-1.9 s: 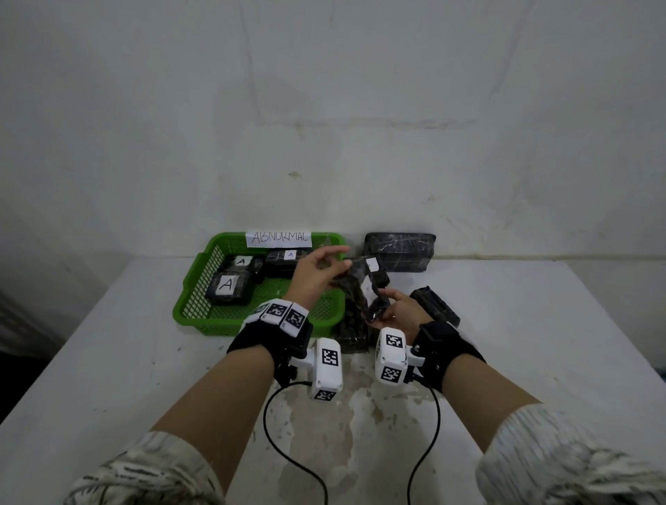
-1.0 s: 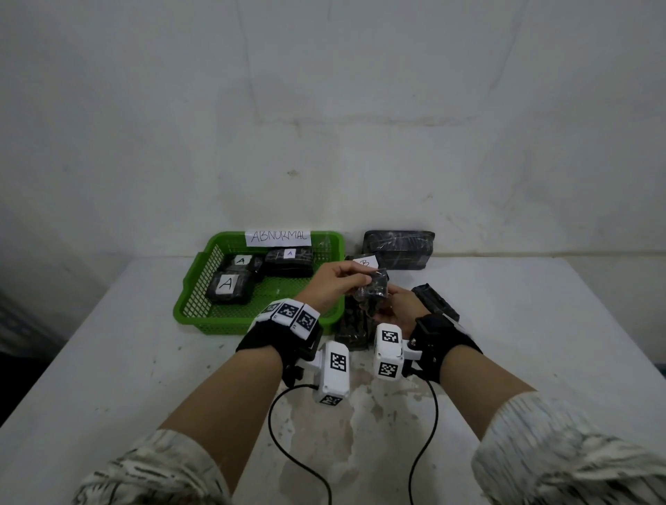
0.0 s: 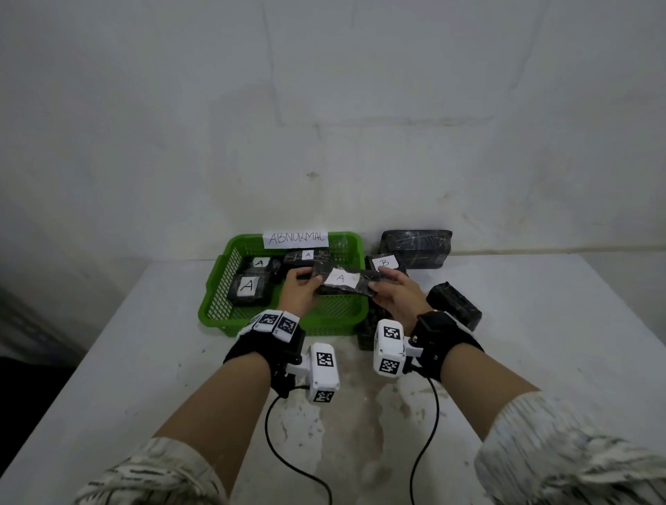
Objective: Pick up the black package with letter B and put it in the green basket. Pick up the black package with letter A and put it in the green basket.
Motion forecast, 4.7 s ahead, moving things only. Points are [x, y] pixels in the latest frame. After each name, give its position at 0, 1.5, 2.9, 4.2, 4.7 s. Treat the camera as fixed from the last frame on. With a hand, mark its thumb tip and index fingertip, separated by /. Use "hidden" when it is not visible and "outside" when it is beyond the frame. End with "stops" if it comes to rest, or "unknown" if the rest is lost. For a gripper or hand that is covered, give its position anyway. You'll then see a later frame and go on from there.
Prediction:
black wrapped package labeled A: [344, 279] [308, 282] stops
black wrapped package labeled A: hidden [398, 298] [391, 295] [387, 291] [379, 283]
left hand: [321, 279]/[311, 272] [233, 288]/[213, 267] [365, 311]/[356, 294] [390, 282]/[378, 281] [373, 270]/[374, 278]
right hand: [371, 287]/[375, 271] [326, 287]/[326, 288] [394, 303]/[391, 296] [396, 271]/[389, 286] [380, 281]/[376, 277]

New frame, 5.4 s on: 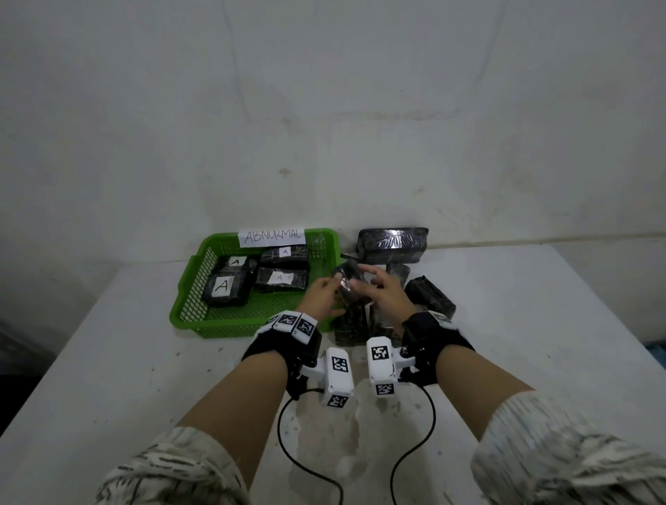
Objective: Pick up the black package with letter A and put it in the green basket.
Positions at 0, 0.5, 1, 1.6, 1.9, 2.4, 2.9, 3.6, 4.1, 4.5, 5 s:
black wrapped package labeled A: [351, 283] [347, 291] [349, 279] [350, 279] [351, 283] [342, 289] [357, 285] [350, 283] [353, 287] [356, 296] [353, 294]
left hand: [341, 277]/[341, 282] [342, 273]/[345, 273] [346, 281]/[347, 272] [326, 265]/[343, 277] [345, 274]/[345, 285] [338, 282]/[335, 279] [350, 284]/[346, 282] [340, 270]/[351, 287] [348, 279]/[352, 291] [351, 289]/[338, 279] [343, 277]/[341, 272]
right hand: [350, 284]/[355, 270] [347, 279]/[355, 272] [351, 281]/[358, 268] [346, 286]/[351, 268] [355, 273]/[357, 284] [346, 289]/[351, 288] [375, 267]/[377, 292] [350, 279]/[347, 269] [356, 279]/[350, 276] [364, 279]/[352, 288] [351, 273]/[345, 282]

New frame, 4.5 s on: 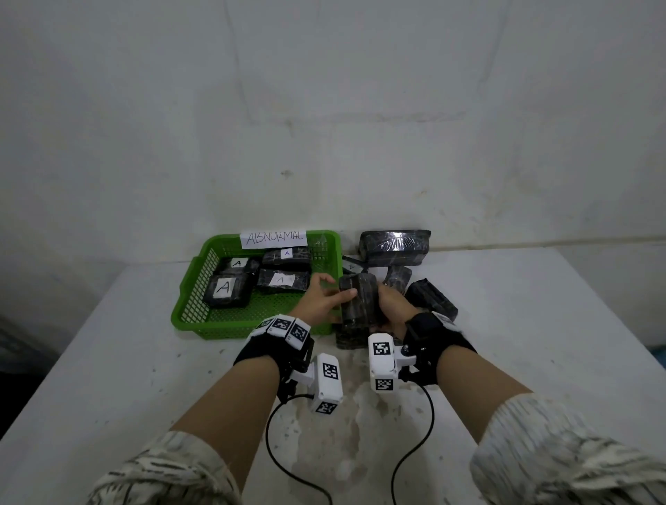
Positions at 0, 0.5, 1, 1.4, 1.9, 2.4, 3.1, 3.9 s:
black wrapped package labeled A: [358, 299] [355, 297] [346, 283] [334, 288] [334, 289] [314, 290] [299, 289] [316, 276]
left hand: [352, 291]/[340, 282] [345, 280]/[343, 275] [334, 289]/[327, 277] [339, 278]/[337, 282] [333, 283]/[335, 288] [299, 308]/[293, 290] [266, 290]/[271, 287] [259, 308]/[243, 327]
right hand: [366, 281]/[353, 291] [353, 276]/[347, 284] [337, 300]/[354, 266] [353, 285]/[341, 281] [333, 289]/[341, 275] [306, 292]/[327, 276] [308, 286]/[301, 291] [318, 273]/[327, 278]

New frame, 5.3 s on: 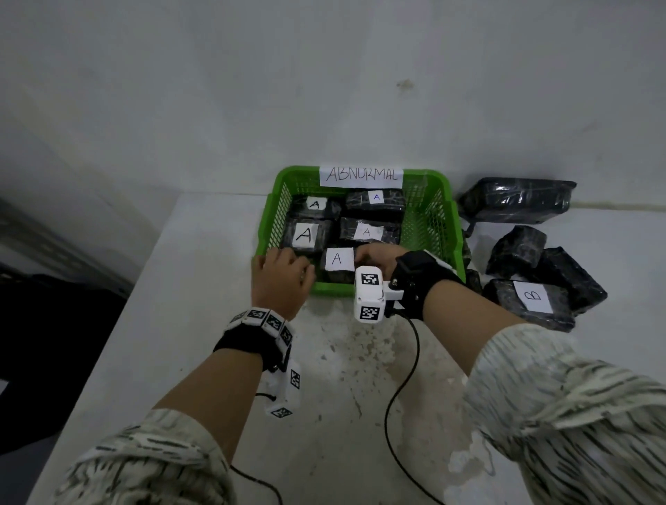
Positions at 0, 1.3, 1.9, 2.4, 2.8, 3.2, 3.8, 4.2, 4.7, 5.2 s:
black wrapped package labeled A: [342, 262] [300, 265] stops
black wrapped package labeled A: [469, 225] [469, 225] [469, 225] [455, 217] [449, 223] [477, 204] [493, 283] [460, 312] [464, 288] [458, 280]
left hand: [308, 267]/[300, 275] [344, 251]/[330, 224] [452, 269]/[439, 251] [448, 275]/[440, 272] [446, 277]/[438, 277] [452, 274]/[438, 270] [476, 294]/[465, 283] [449, 303]/[451, 302] [454, 284]/[455, 274] [439, 280]/[440, 262]
right hand: [353, 265]/[360, 262] [373, 236]/[375, 227] [498, 237]/[492, 225] [471, 222]/[465, 220] [461, 227]/[463, 220] [476, 210]/[489, 194] [491, 284]/[502, 266] [477, 301]/[465, 301] [488, 275]/[464, 283] [476, 270]/[459, 269]

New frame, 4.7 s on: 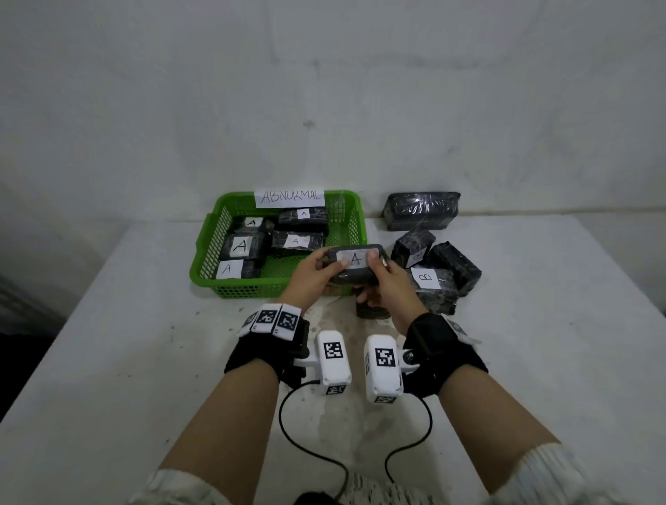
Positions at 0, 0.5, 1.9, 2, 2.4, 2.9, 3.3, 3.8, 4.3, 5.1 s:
black wrapped package labeled A: [354, 262] [349, 257] [350, 272] [353, 270] [351, 268] [351, 275] [349, 263] [349, 263] [350, 276] [348, 274]
left hand: [346, 260]/[347, 253] [336, 259]/[339, 247] [345, 258]/[342, 241] [348, 261]/[343, 240] [344, 272]/[338, 251] [347, 265]/[345, 257] [346, 255]/[338, 245] [344, 265]/[337, 247] [333, 270]/[335, 255] [343, 259]/[345, 242]
right hand: [369, 250]/[358, 262] [358, 246]/[351, 250] [351, 267]/[353, 254] [353, 267]/[354, 252] [346, 274]/[355, 246] [353, 256]/[361, 256] [347, 267]/[358, 253] [342, 278]/[357, 256] [362, 257]/[357, 267] [347, 281]/[345, 260]

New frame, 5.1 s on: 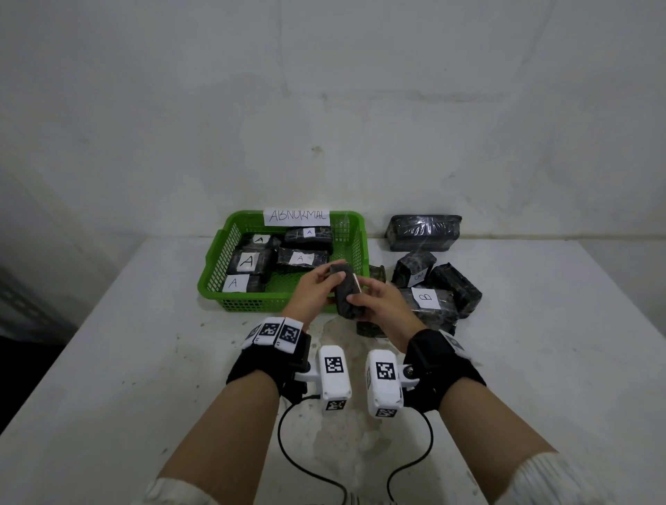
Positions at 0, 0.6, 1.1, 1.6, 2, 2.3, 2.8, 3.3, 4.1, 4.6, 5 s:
black wrapped package labeled A: [348, 291] [341, 285] [340, 291] [349, 288] [353, 296] [354, 292] [334, 289] [313, 275] [338, 264] stops
left hand: [343, 276]/[347, 260] [331, 265]/[341, 291] [329, 273]/[339, 296] [352, 306]/[349, 261] [350, 290]/[361, 278] [349, 292]/[356, 270] [307, 282]/[316, 277] [291, 279]/[290, 271] [287, 278]/[285, 284] [289, 280]/[282, 294] [289, 281]/[282, 294]
right hand: [347, 297]/[346, 277] [348, 282]/[344, 270] [348, 289]/[341, 279] [361, 283]/[358, 286] [365, 285]/[361, 285] [363, 282]/[352, 285] [355, 288]/[347, 275] [320, 272]/[332, 264] [343, 260]/[353, 253] [346, 263]/[348, 256] [346, 266]/[347, 258]

